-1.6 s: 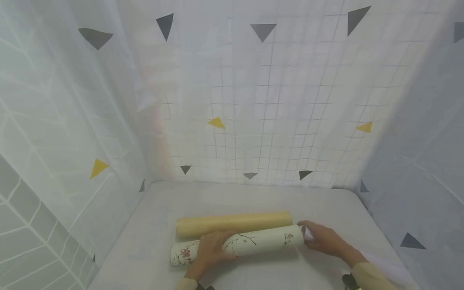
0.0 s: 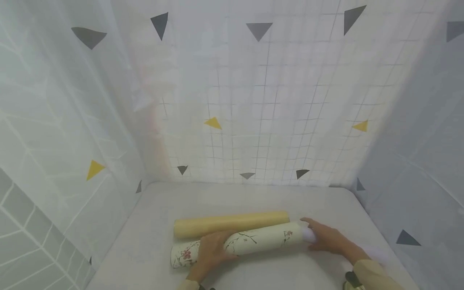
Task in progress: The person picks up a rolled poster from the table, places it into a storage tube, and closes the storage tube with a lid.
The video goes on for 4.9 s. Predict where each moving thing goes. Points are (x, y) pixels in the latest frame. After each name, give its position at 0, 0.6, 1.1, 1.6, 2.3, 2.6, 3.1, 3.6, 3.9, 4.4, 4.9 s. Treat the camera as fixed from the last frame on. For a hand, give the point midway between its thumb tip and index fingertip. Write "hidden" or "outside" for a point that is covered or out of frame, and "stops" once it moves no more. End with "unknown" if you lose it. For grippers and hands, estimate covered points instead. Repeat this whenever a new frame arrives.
rolled pale lavender poster: (342, 245) (333, 238) (328, 235) (310, 233) (307, 234) (305, 232) (303, 231) (305, 232) (304, 231) stops
right hand: (309, 235) (303, 234) (300, 232) (307, 233) (319, 233) (310, 230) (301, 232) (306, 232) (307, 230) (302, 231) (303, 224)

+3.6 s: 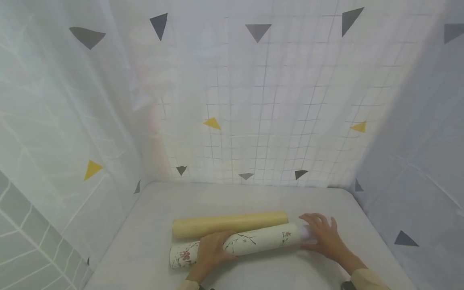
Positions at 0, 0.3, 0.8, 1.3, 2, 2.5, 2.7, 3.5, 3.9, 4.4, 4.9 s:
right hand: (305, 232) (305, 230) (301, 231) (301, 224) (295, 229) (294, 230) (293, 228) (309, 237) (328, 252) (341, 266) (339, 268)

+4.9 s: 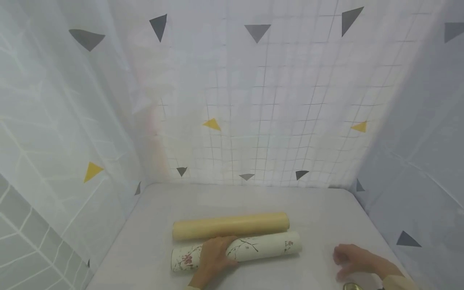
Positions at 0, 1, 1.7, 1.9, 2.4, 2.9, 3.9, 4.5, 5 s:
round gold metal lid: (352, 287) (344, 282) (330, 261) (329, 259) (327, 251) (320, 247) (307, 242) hidden hidden
right hand: (341, 268) (343, 270) (330, 255) (330, 260) (326, 253) (324, 246) (310, 232) (304, 230) (300, 230)

